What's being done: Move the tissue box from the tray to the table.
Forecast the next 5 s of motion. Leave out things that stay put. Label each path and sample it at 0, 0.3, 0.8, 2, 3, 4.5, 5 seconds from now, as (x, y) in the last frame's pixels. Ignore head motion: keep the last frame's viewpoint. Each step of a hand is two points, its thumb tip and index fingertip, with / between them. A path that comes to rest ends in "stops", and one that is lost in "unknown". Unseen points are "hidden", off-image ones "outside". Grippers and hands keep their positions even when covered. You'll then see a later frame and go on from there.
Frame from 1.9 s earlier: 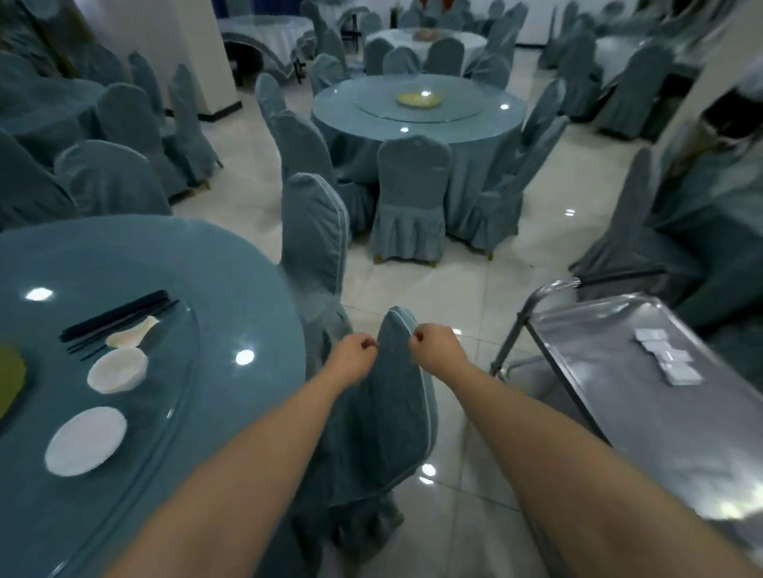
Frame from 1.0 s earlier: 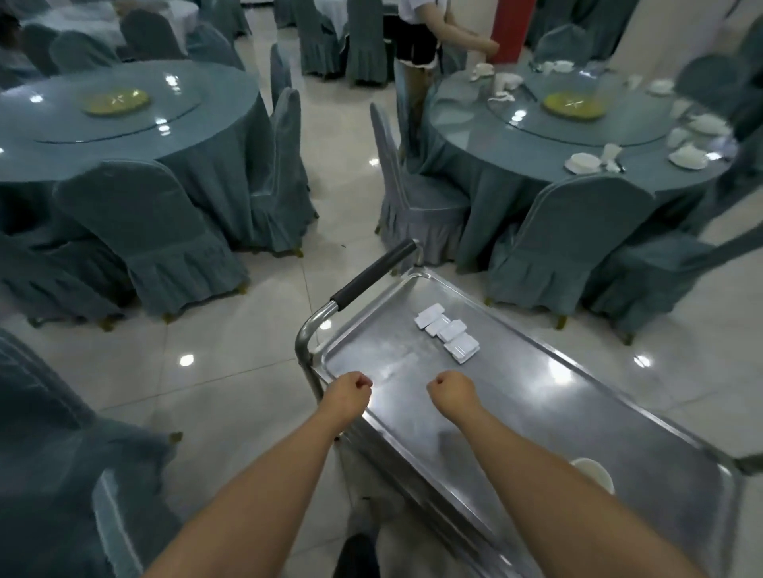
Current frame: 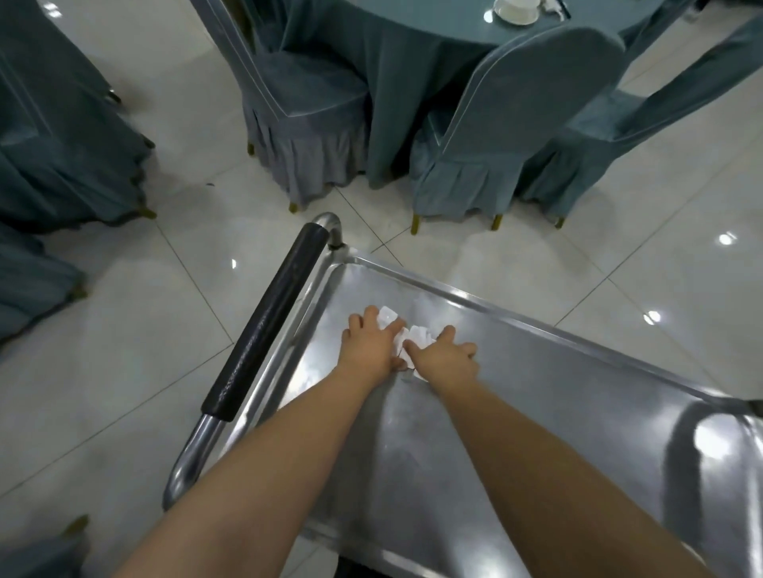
bunch of small white chopstick rests: (408, 340) (407, 339) (411, 364) outside hidden hidden hidden
left hand: (406, 361)/(403, 321) (387, 346)/(395, 322) (374, 376)/(376, 349) outside unknown
right hand: (409, 340)/(448, 334) (402, 341)/(440, 332) (404, 380)/(427, 353) outside unknown

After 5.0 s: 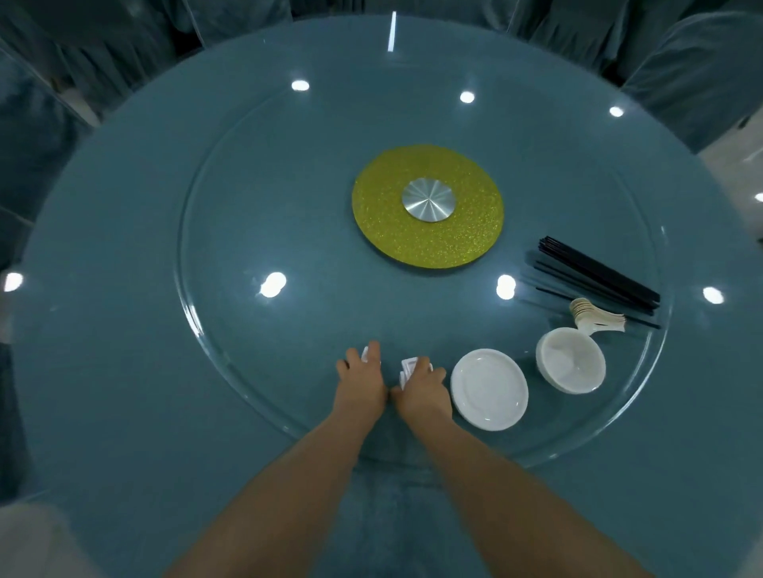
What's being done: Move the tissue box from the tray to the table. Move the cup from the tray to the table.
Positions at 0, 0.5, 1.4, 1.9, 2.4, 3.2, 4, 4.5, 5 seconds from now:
left hand: (382, 385)/(371, 346) (389, 380)/(371, 347) (525, 500)/(512, 483) outside outside unknown
right hand: (394, 390)/(417, 369) (397, 383)/(427, 357) (597, 536)/(583, 523) outside unknown

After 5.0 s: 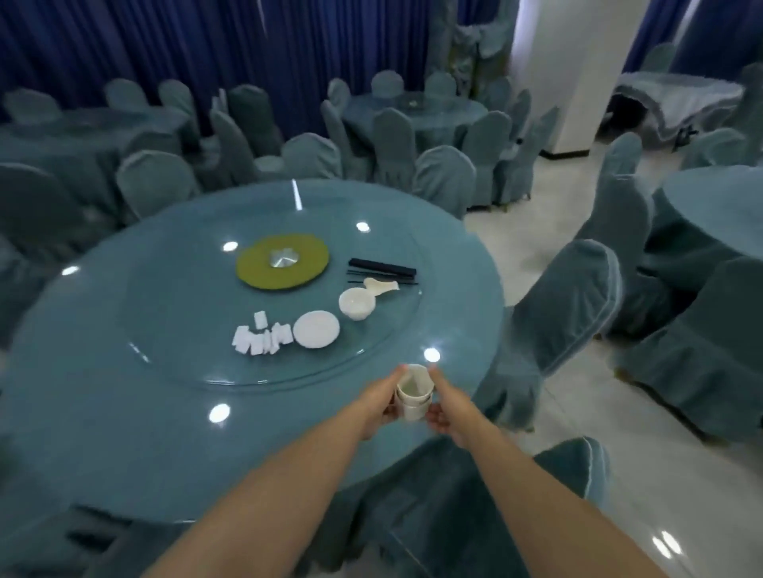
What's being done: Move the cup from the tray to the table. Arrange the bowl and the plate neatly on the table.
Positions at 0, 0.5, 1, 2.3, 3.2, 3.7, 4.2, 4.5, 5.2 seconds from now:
stack of white cups: (414, 392) (293, 368) (227, 335) (200, 321) stops
small white plate: (316, 329) (316, 329) (316, 329) (316, 329) (320, 331) (321, 332) (323, 334) (356, 352) (410, 384)
left hand: (408, 367)/(415, 387) (280, 344)/(291, 361) (211, 310)/(219, 324) (220, 331)/(222, 331) (297, 316)/(301, 322) (297, 314)/(301, 320) (297, 316)/(300, 318) (329, 336)/(329, 338) (381, 364)/(387, 369)
right hand: (430, 366)/(418, 392) (297, 341)/(296, 367) (228, 306)/(228, 326) (262, 306)/(254, 306) (337, 323)/(337, 328) (334, 321)/(337, 329) (344, 326)/(341, 330) (372, 356)/(368, 356) (435, 388)/(427, 384)

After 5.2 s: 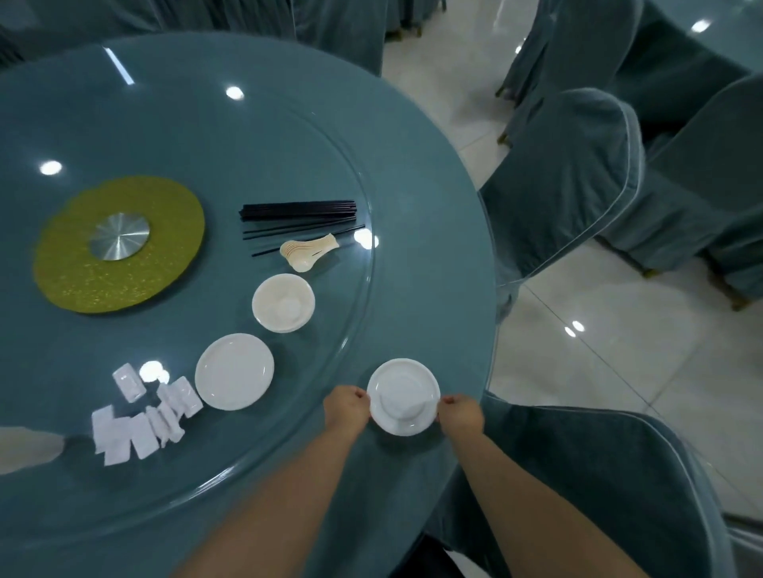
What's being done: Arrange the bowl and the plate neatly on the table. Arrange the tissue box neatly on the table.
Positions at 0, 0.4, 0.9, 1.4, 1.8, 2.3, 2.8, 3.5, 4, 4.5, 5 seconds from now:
small white bowl: (284, 303) (284, 303) (284, 303) (285, 301) (282, 298) (321, 307) (385, 380) (392, 385) stops
left hand: (360, 407)/(372, 412) (343, 391)/(349, 399) (247, 317)/(250, 322) (251, 302)/(253, 306) (243, 297)/(247, 299) (282, 302)/(289, 302) (354, 373)/(357, 378) (330, 385)/(335, 390) (200, 417)/(204, 422) (169, 415)/(144, 389) (169, 402)/(153, 378)
right hand: (446, 410)/(436, 415) (435, 398)/(433, 405) (334, 300)/(332, 309) (320, 294)/(316, 296) (317, 294)/(314, 295) (355, 301)/(350, 303) (422, 376)/(422, 389) (428, 377)/(423, 383) (311, 378)/(306, 389) (245, 380)/(241, 390) (217, 376)/(219, 387)

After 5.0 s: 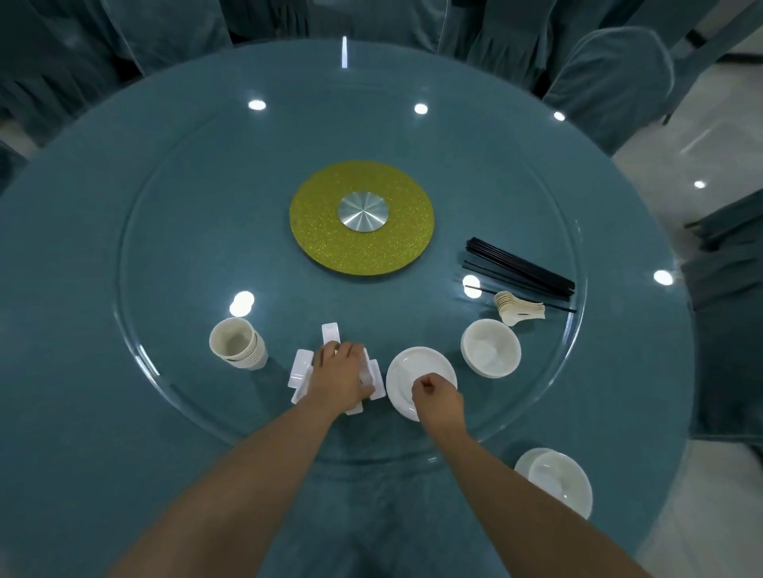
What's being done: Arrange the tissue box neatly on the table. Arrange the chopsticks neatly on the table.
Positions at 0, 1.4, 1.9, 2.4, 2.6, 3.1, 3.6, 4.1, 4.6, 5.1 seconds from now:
small white chopstick rest: hidden (615, 450) (599, 434) stops
pair of black chopsticks: (519, 294) (519, 294) (519, 294) (519, 294) (519, 294) (519, 294) (522, 295) (527, 296) (555, 273) (576, 411)
left hand: (370, 383)/(361, 352) (573, 423)/(570, 429) (572, 414)/(570, 419) (577, 391)/(577, 396) (570, 359)/(569, 364) (481, 286)/(480, 274) (478, 285)/(472, 282) (469, 285)/(469, 284) (498, 264)/(495, 265) (553, 398)/(549, 396)
right hand: (423, 386)/(418, 395) (623, 456)/(610, 464) (607, 438)/(598, 448) (613, 421)/(620, 434) (598, 379)/(604, 391) (566, 321)/(562, 328) (560, 323)/(556, 337) (586, 333)/(578, 350) (598, 328)/(594, 347) (571, 419)/(571, 401)

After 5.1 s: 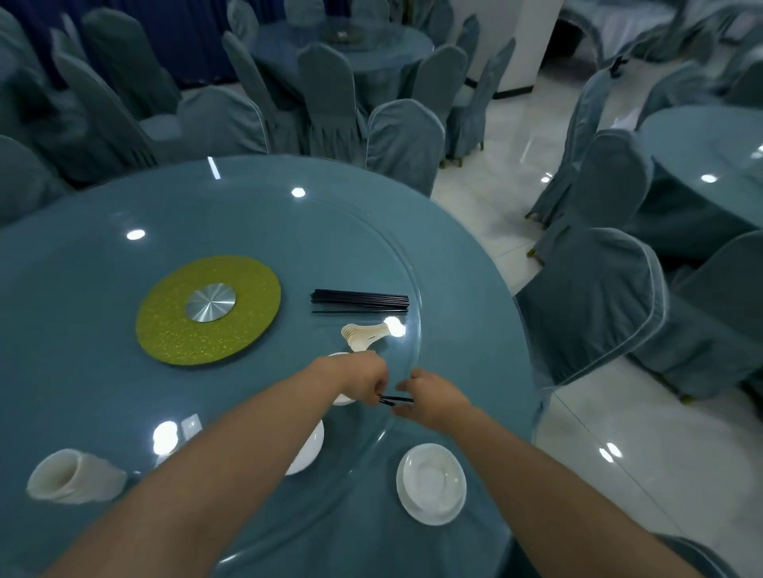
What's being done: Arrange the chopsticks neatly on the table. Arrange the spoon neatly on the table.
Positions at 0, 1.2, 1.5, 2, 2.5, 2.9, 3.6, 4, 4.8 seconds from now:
small white chopstick rest: (451, 413) (451, 413) (451, 413) (451, 413) (451, 413) (451, 413) (437, 400) stops
pair of black chopsticks: (398, 400) (432, 456) (445, 445) (462, 417) (456, 428) (463, 426) (480, 421) (441, 414) (443, 423)
left hand: (369, 397)/(369, 397) (434, 488)/(427, 502) (444, 472)/(440, 484) (407, 424)/(408, 434) (415, 428)/(418, 437) (440, 422)/(432, 431) (441, 414)/(425, 413) (410, 408)/(409, 420) (409, 404)/(407, 417)
right hand: (394, 408)/(400, 393) (430, 433)/(432, 446) (444, 434)/(453, 449) (484, 432)/(479, 431) (483, 442)/(474, 437) (488, 439)/(480, 438) (502, 437)/(494, 433) (464, 431)/(455, 424) (454, 429)/(456, 427)

